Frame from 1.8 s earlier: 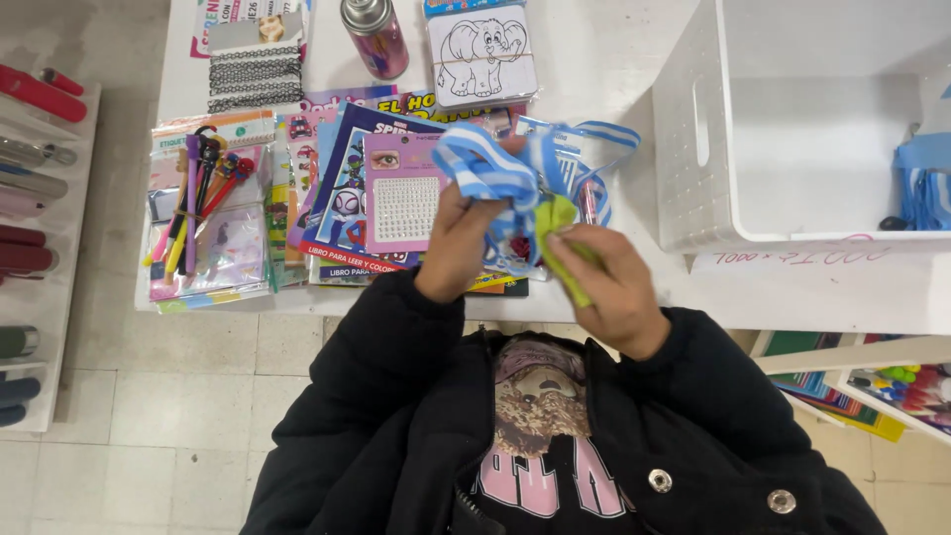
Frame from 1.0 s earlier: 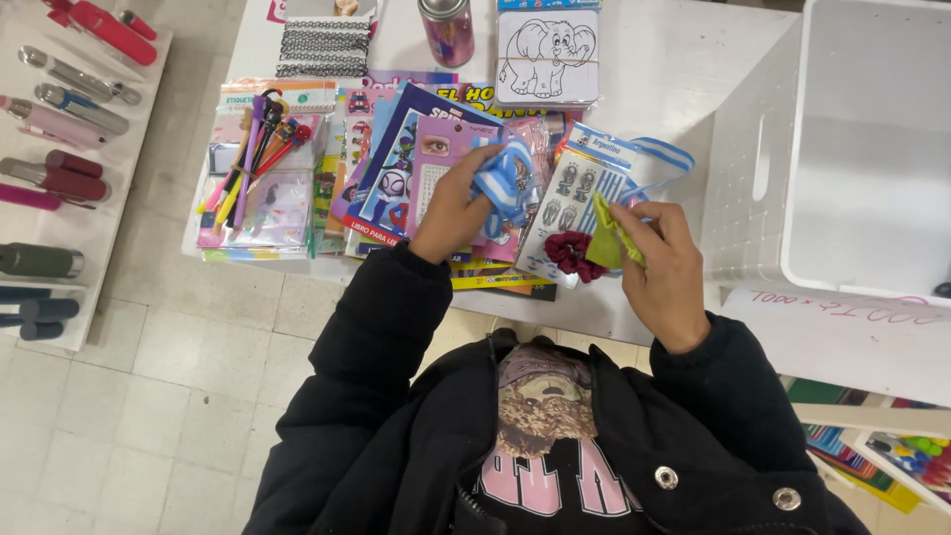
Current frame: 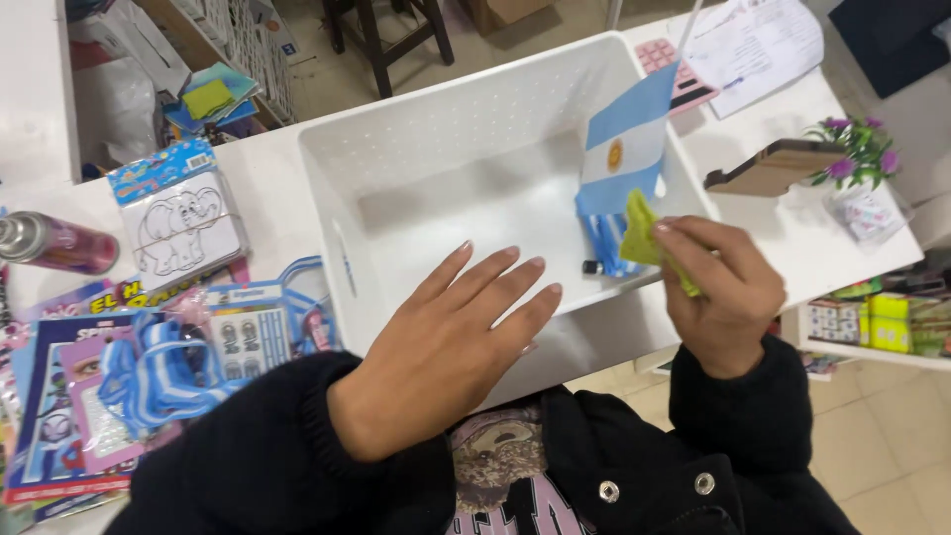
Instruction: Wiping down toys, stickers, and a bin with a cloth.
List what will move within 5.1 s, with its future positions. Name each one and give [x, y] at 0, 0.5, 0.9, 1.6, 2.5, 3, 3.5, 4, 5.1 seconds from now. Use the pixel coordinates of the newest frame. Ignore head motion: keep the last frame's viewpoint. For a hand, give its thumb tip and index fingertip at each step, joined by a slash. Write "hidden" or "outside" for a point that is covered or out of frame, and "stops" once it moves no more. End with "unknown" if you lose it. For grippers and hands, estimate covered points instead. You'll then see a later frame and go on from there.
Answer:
lime green cloth: [648, 241] [656, 258] [677, 242] [278, 463] [222, 444] [534, 347] [687, 188] [682, 189] [674, 228]
small Argentine flag on a stick: [621, 149] [630, 166] [552, 164] [188, 350] [112, 375] [91, 355] stops
bunch of blue-and-white lanyards with black buckles: [609, 242] [609, 242] [609, 242] [609, 242] [609, 242] [609, 242] [609, 242] [589, 248] [355, 220]
left hand: [516, 341]/[548, 282] [707, 93]/[664, 75] [625, 64]/[603, 62] outside [68, 473]/[24, 439] [319, 423]/[328, 372] [625, 252]/[635, 248] [598, 238]/[596, 236] [416, 256]/[389, 215]
right hand: [662, 251]/[662, 227] [657, 265]/[645, 235] [674, 247]/[690, 211] [277, 436]/[228, 418] [202, 433]/[202, 386] [536, 356]/[545, 349] [690, 193]/[699, 169] [685, 198]/[685, 166] [682, 226]/[682, 213]

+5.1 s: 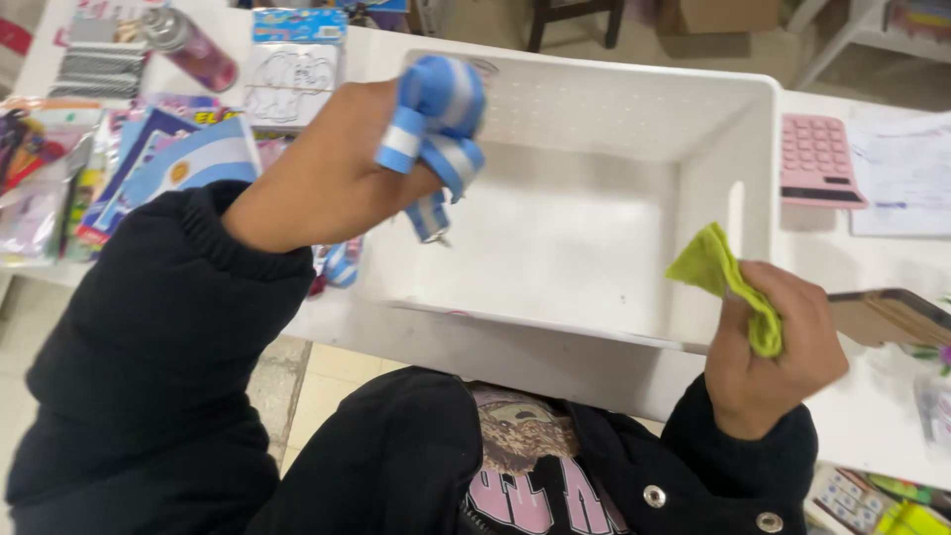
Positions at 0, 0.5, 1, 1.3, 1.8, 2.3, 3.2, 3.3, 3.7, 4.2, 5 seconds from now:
lime green cloth: [725, 282] [265, 302] [156, 263] [208, 243] [213, 217] [466, 275] [659, 376] [611, 349] [691, 374] [544, 434] [611, 215]
bunch of blue-and-white lanyards with black buckles: [434, 134] [194, 219] [230, 230] [268, 187] [241, 191] [253, 175] stops
white perforated plastic bin: [572, 208] [572, 208] [572, 208] [572, 208] [572, 208] [572, 208] [642, 301] [636, 302] [628, 290] [623, 276] [624, 270]
left hand: [463, 184]/[458, 138] [146, 225]/[150, 184] [172, 234]/[187, 207] [202, 196]/[220, 166] [121, 223]/[111, 180] [283, 293]/[309, 221] [434, 374]/[459, 352] [436, 370]/[463, 349] [442, 362]/[467, 340] [445, 355]/[468, 334] [472, 377]/[513, 371]
right hand: [735, 285]/[740, 271] [266, 303]/[282, 264] [138, 248]/[151, 191] [195, 222]/[206, 189] [219, 235]/[217, 190] [480, 284]/[461, 268] [637, 393]/[667, 381] [578, 372]/[608, 357] [663, 394]/[675, 364] [558, 442]/[545, 430] [576, 252]/[606, 207]

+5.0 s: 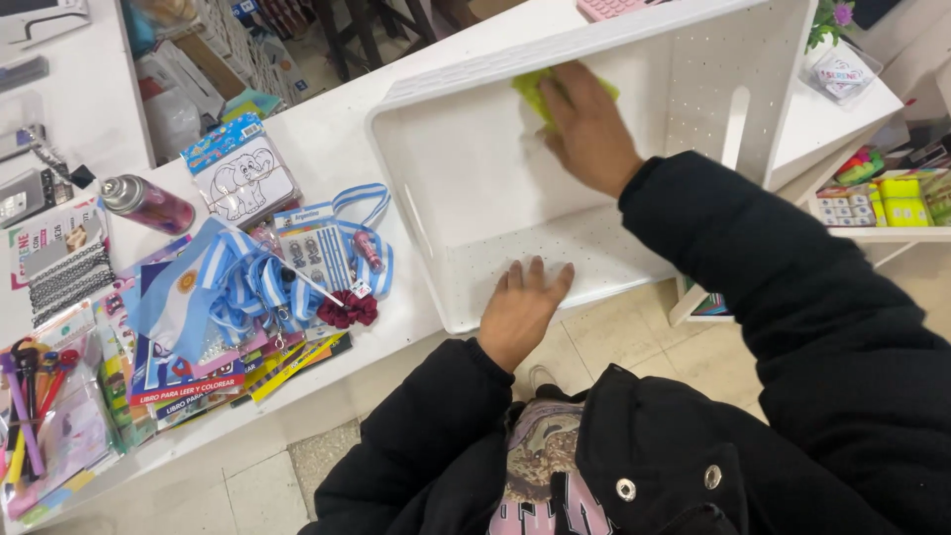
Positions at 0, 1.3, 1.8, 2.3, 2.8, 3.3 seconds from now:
lime green cloth: [547, 91] [517, 219] [630, 189] [702, 108] [559, 257] [405, 296]
white perforated plastic bin: [580, 163] [589, 153] [546, 102] [526, 110] [532, 125] [532, 125]
left hand: [534, 291]/[559, 259] [533, 283]/[553, 251] [512, 236]/[518, 228] [509, 206]/[493, 196] [491, 229]/[494, 207] [401, 395]/[391, 373]
right hand: [542, 137]/[539, 86] [542, 234]/[529, 229] [677, 221]/[642, 196] [722, 146]/[708, 120] [581, 285]/[558, 263] [414, 329]/[404, 302]

